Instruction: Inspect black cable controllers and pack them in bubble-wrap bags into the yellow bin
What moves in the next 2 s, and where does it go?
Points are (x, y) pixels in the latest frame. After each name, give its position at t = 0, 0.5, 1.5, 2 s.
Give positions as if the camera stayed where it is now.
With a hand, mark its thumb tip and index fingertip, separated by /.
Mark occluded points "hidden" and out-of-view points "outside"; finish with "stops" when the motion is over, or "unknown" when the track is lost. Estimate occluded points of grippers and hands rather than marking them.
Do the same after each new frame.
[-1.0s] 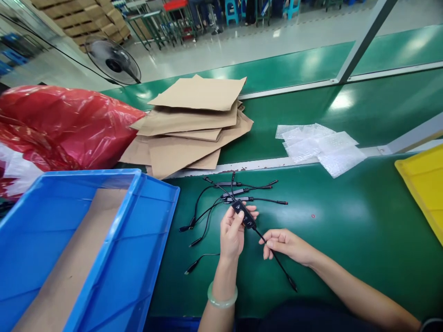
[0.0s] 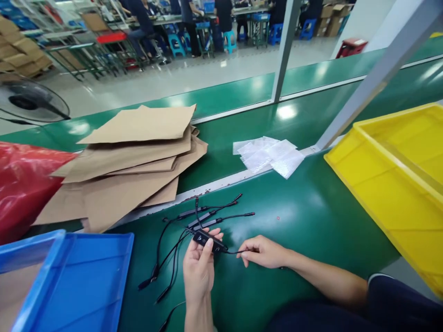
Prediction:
black cable controller: (210, 242) (235, 248) (254, 252) (256, 260)
left hand: (211, 238)/(207, 231) (238, 245)/(240, 235) (256, 251)/(255, 234) (268, 260)/(267, 262)
right hand: (240, 255)/(241, 264) (257, 234)/(249, 231) (253, 244)/(244, 235) (265, 223)/(257, 208)

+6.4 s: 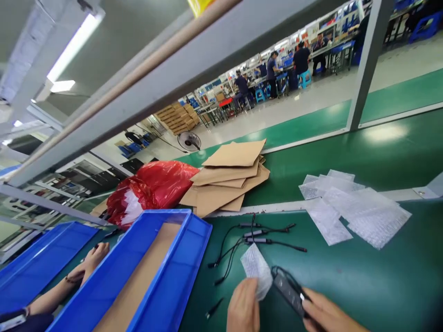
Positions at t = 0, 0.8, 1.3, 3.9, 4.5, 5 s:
black cable controller: (289, 293) outside outside hidden outside outside
bubble-wrap bag: (256, 268) (268, 296) (267, 307) outside outside outside
left hand: (251, 298)/(259, 282) (287, 319)/(289, 320) (288, 319)/(290, 329) unknown
right hand: (297, 300)/(292, 312) outside outside outside unknown

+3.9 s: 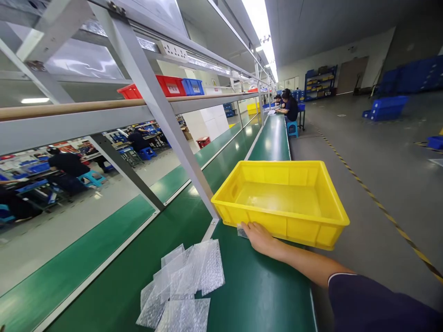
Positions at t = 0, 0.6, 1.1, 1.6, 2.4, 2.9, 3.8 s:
bubble-wrap bag: (244, 231) (254, 233) stops

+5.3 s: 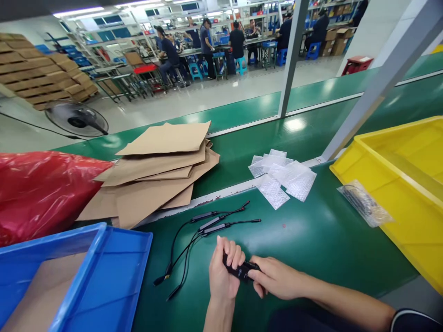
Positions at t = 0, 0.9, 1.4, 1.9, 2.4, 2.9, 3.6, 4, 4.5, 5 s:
black cable controller: (240, 267) (312, 223) (267, 263) (258, 273) (259, 273) (260, 278) (266, 280) (269, 276) (314, 211) (352, 197)
bubble-wrap bag: (273, 192) (255, 211) (221, 268) (218, 273) (222, 272) (236, 264) (266, 280) (269, 276) (314, 211) (352, 197)
left hand: (220, 237)/(227, 255) (239, 215)/(238, 216) (236, 267)/(232, 269) (239, 271)/(241, 277) (242, 271)/(242, 279) (255, 286)/(258, 293) (259, 287)/(260, 269) (256, 283)/(259, 286) unknown
right hand: (250, 272)/(257, 280) (317, 231)/(312, 244) (277, 268)/(288, 281) (269, 278)/(279, 286) (272, 279)/(279, 285) (270, 287)/(274, 290) (274, 281)/(262, 279) (283, 268)/(267, 259) (317, 217)/(317, 216) (355, 206)/(366, 194)

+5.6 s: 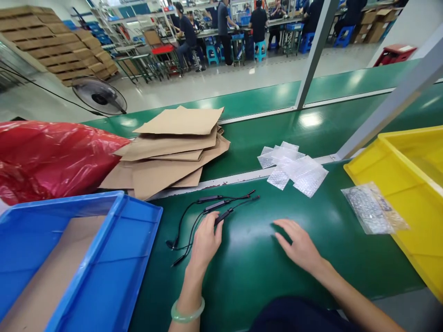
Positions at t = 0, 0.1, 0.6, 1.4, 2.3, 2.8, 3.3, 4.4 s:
black cable controller: (221, 218) (210, 223) (198, 242) (242, 260) (253, 269) (257, 274) (263, 298) (246, 261)
left hand: (221, 221)/(221, 217) (211, 224)/(210, 221) (191, 242)/(197, 234) (243, 262)/(241, 244) (262, 272)/(267, 272) (268, 281)/(271, 287) (268, 298)/(270, 308) (227, 231)/(237, 250)
right hand: (278, 232)/(273, 223) (265, 241)/(259, 233) (230, 275)/(224, 283) (247, 243)/(235, 245) (251, 257)/(245, 259) (254, 259)/(250, 261) (278, 221)/(276, 224) (254, 266)/(258, 275)

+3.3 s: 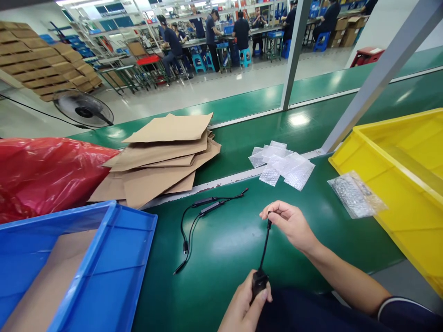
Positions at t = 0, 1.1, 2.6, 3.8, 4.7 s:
black cable controller: (260, 286) (243, 251) (261, 231) (244, 264) (248, 247)
bubble-wrap bag: (270, 174) (270, 174) (211, 229) (215, 250) (249, 247)
left hand: (264, 285)/(267, 295) (220, 227)/(232, 244) (205, 257)/(202, 263) (233, 265)/(235, 271) (251, 265)/(258, 275)
right hand: (266, 211)/(266, 216) (250, 258)/(254, 267) (269, 235)/(273, 247) (255, 267)/(258, 273) (258, 253)/(252, 244)

